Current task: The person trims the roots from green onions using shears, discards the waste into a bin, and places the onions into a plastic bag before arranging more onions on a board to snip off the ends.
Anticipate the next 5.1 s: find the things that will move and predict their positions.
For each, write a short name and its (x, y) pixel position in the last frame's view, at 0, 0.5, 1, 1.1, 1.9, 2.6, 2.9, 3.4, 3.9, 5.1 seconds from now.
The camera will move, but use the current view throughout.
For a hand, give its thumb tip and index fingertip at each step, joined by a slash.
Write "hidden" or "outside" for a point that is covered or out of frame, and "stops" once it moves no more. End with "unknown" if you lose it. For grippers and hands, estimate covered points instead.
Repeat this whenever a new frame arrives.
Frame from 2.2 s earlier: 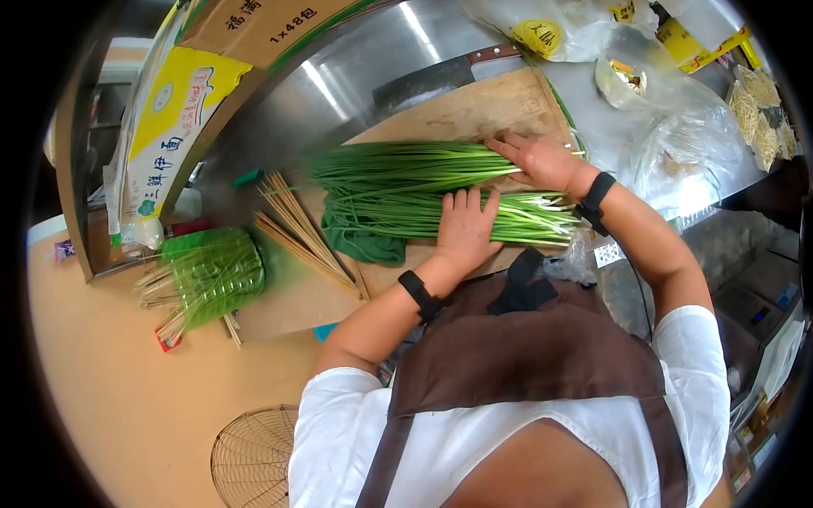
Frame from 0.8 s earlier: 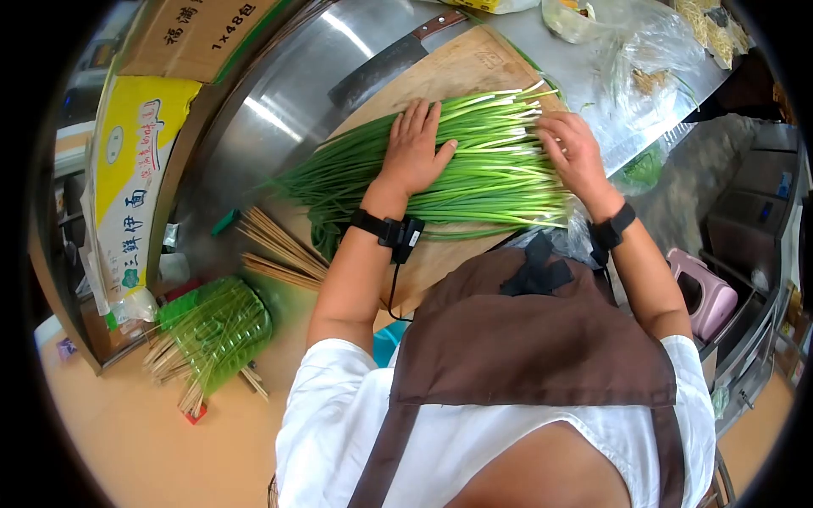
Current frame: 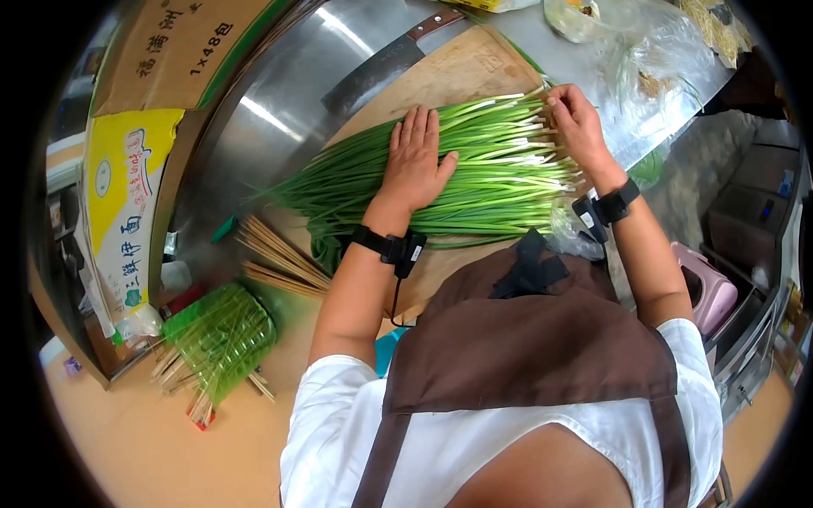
large bunch of green onions: (438, 171) (443, 168) (426, 172) (417, 174) (409, 184) (438, 190) (425, 194) (381, 179) (391, 168) (424, 198)
dark green cloth: (328, 245) (328, 245) (328, 245) (328, 245) (328, 245) (328, 245) (328, 245) (328, 245) (324, 251) (317, 273)
left hand: (451, 152)/(429, 111) (468, 145)/(464, 105) (445, 115)/(440, 98) (446, 119)/(437, 99) (363, 156)/(336, 127) (480, 229)/(485, 139) (479, 224)/(491, 144) (503, 191)/(509, 143) (349, 279)/(344, 269) (464, 152)/(428, 141)
right hand: (548, 103)/(549, 102) (526, 140)/(520, 126) (530, 105)/(533, 81) (522, 101)/(516, 80) (569, 143)/(569, 111) (538, 231)/(535, 164) (541, 206)/(523, 137) (511, 149)/(481, 109) (509, 139)/(484, 105) (538, 154)/(515, 91)

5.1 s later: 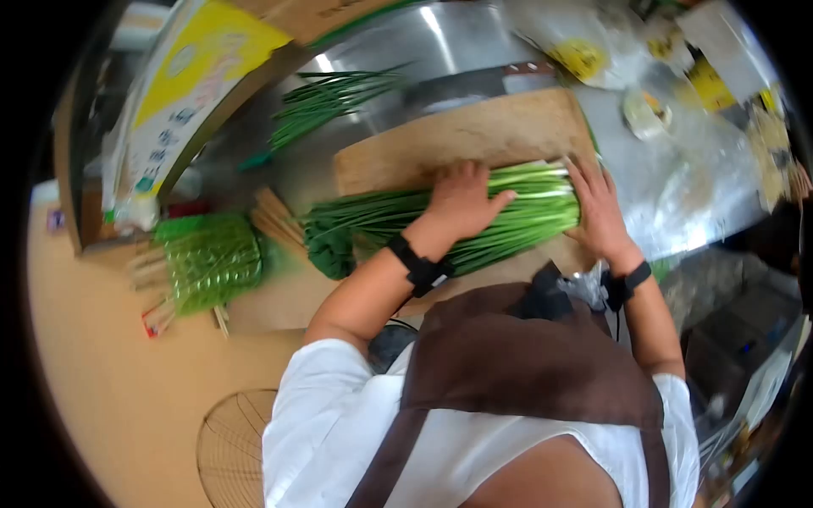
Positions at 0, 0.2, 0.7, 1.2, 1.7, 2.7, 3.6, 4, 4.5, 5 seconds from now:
large bunch of green onions: (457, 218) (482, 212) (484, 212) (477, 217) (474, 217) (457, 181) stops
left hand: (509, 194)/(481, 170) (504, 185)/(483, 153) (496, 184)/(486, 153) (499, 185)/(491, 159) (510, 221)/(508, 154) (498, 225)/(503, 212) (507, 241)/(516, 222) (520, 241)/(529, 209) (516, 238)/(528, 212) (513, 239)/(519, 220)
right hand: (568, 222)/(572, 162) (596, 221)/(619, 167) (607, 182)/(617, 155) (559, 199)/(559, 191) (577, 224)/(592, 189) (561, 214)/(561, 206) (563, 223)/(559, 203) (570, 209)/(573, 188) (565, 206)/(562, 203) (557, 209)/(556, 199)

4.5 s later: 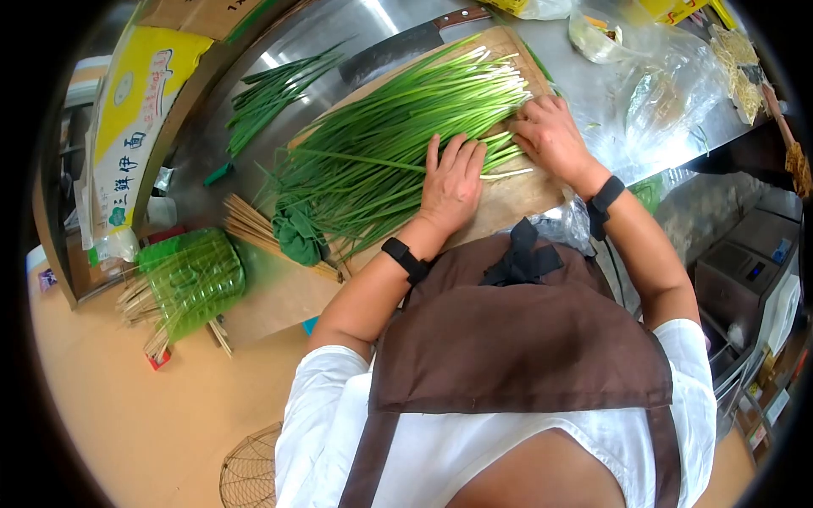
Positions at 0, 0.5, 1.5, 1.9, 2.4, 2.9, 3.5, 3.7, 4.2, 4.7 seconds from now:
left hand: (478, 179)/(483, 149) (476, 181)/(477, 159) (477, 179)/(481, 150) (475, 175)/(483, 143) (481, 174)/(486, 140) (485, 178)/(484, 140) (489, 174)/(489, 165) (486, 183)/(487, 175) (482, 193)/(487, 179) (479, 176)/(480, 163)
right hand: (521, 133)/(518, 132) (515, 140)/(511, 130) (516, 125)/(507, 121) (539, 122)/(525, 110) (547, 116)/(532, 101) (513, 171)/(506, 133) (517, 166)/(518, 162) (514, 183)/(513, 170) (525, 159)/(526, 155) (514, 149)/(512, 142)

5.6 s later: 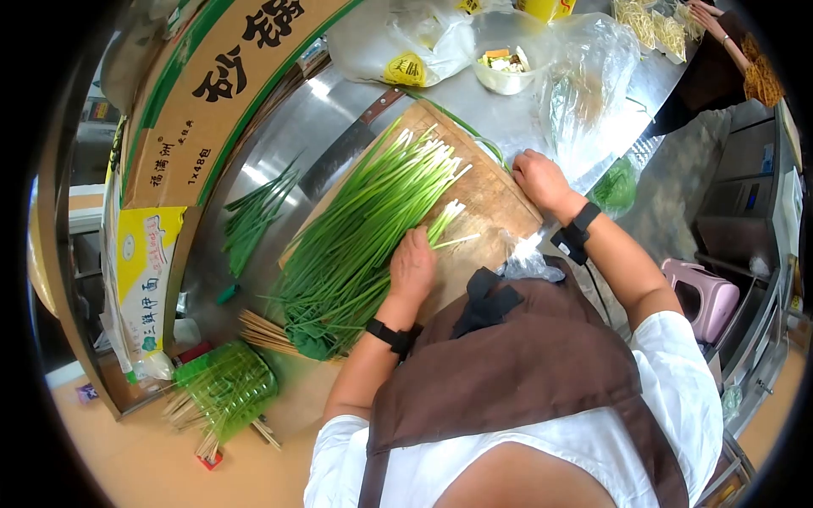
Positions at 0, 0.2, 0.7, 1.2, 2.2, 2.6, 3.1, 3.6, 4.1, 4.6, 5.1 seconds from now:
large bunch of green onions: (366, 222) (366, 222) (366, 222) (356, 233) (311, 250) (370, 201) (346, 221) (323, 240) stops
small bunch of green onions: (404, 264) (406, 266) (376, 313) (378, 318) (380, 305) (395, 294) (412, 281) (428, 270) (411, 299) (397, 291) (393, 275)
single green onion stalk: (473, 133) (472, 130) (479, 122) (357, 205) hidden hidden hidden hidden hidden hidden hidden
left hand: (425, 247)/(424, 233) (427, 255)/(426, 237) (437, 277)/(438, 270) (440, 282)/(440, 277) (443, 268)/(444, 254) (512, 252)/(515, 238) (560, 254)/(559, 239) (442, 247)/(434, 233) (426, 256)/(424, 245) (426, 256)/(416, 241) (438, 268)/(407, 223)
right hand: (518, 173)/(519, 170) (522, 169)/(521, 167) (492, 140)/(482, 146) (398, 224)/(374, 209) (364, 249)/(323, 210) (431, 232)/(435, 208) (651, 373)/(635, 372) (649, 401)/(649, 384) (666, 340)/(657, 352) (581, 158)/(575, 125) (475, 10)/outside

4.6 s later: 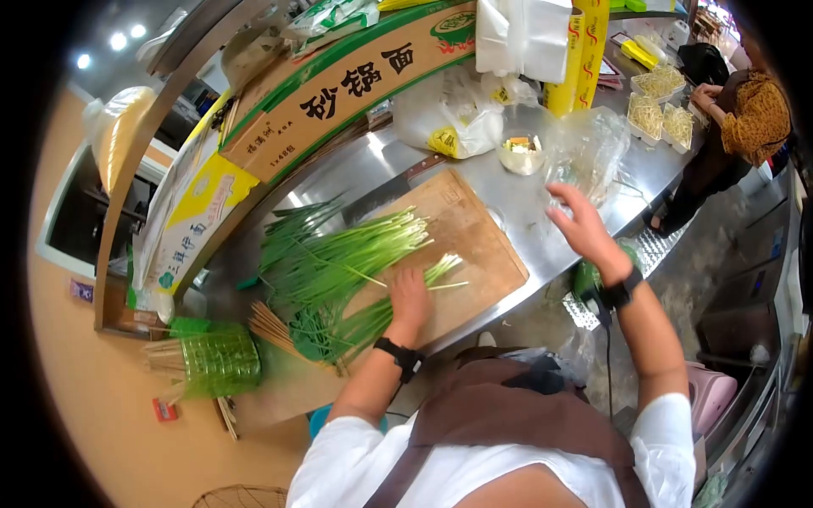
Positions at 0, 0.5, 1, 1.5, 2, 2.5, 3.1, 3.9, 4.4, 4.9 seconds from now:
small bunch of green onions: (394, 305) (395, 291) (438, 263) stops
white plastic bag with yellow label: (508, 91) (504, 92) (466, 156) (458, 199) (499, 212) (523, 130) (525, 146) (497, 142) (510, 153) (510, 160)
left hand: (426, 289)/(421, 274) (431, 296)/(416, 254) (443, 155)/(433, 146) (431, 190)/(431, 184) (493, 210)/(482, 182) (494, 122)/(481, 102) (530, 147)/(537, 133) (480, 126)/(457, 104) (473, 146)/(476, 117) (483, 139)/(468, 121)
right hand: (551, 214)/(551, 190) (502, 101)/(504, 89) (479, 208)/(466, 199) (482, 189)/(478, 179) (502, 203)/(497, 180) (565, 124)/(558, 112) (538, 116)/(548, 101) (508, 155)/(500, 153) (522, 126)/(518, 115) (520, 116)/(517, 138)

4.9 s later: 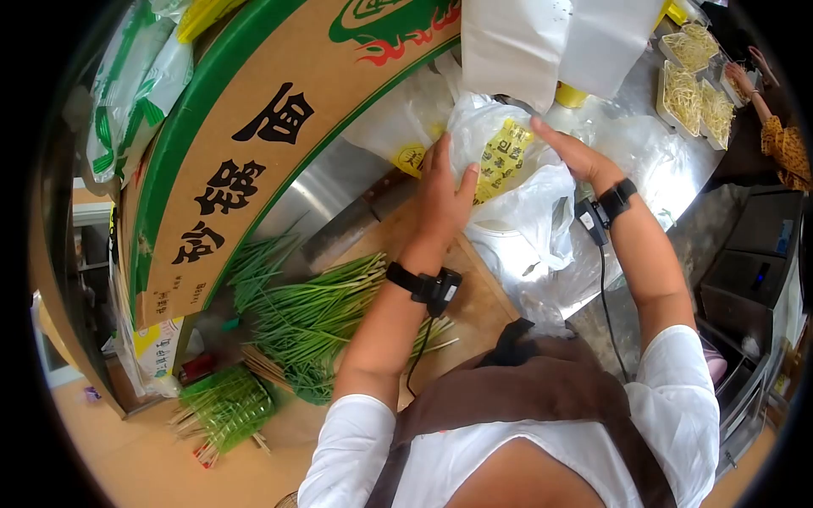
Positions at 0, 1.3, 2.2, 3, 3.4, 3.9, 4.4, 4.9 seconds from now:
small bunch of green onions: (428, 338) (428, 338) (383, 368) (387, 362) (390, 358) (383, 365) (378, 357) (386, 361)
white plastic bag with yellow label: (508, 171) (518, 175) (592, 109) stops
left hand: (472, 169)/(445, 135) (499, 236)/(494, 189) (415, 363)/(398, 340) (421, 364)/(398, 335) (415, 358)/(402, 336) (404, 359)/(396, 347) (399, 354)/(394, 345) (395, 355)/(408, 353)
right hand: (529, 121)/(520, 140) (551, 273)/(560, 249) (653, 159)/(655, 156) (703, 169)/(716, 156) (651, 193)/(653, 196) (645, 171)/(646, 167) (660, 159)/(665, 157) (713, 159)/(721, 152)

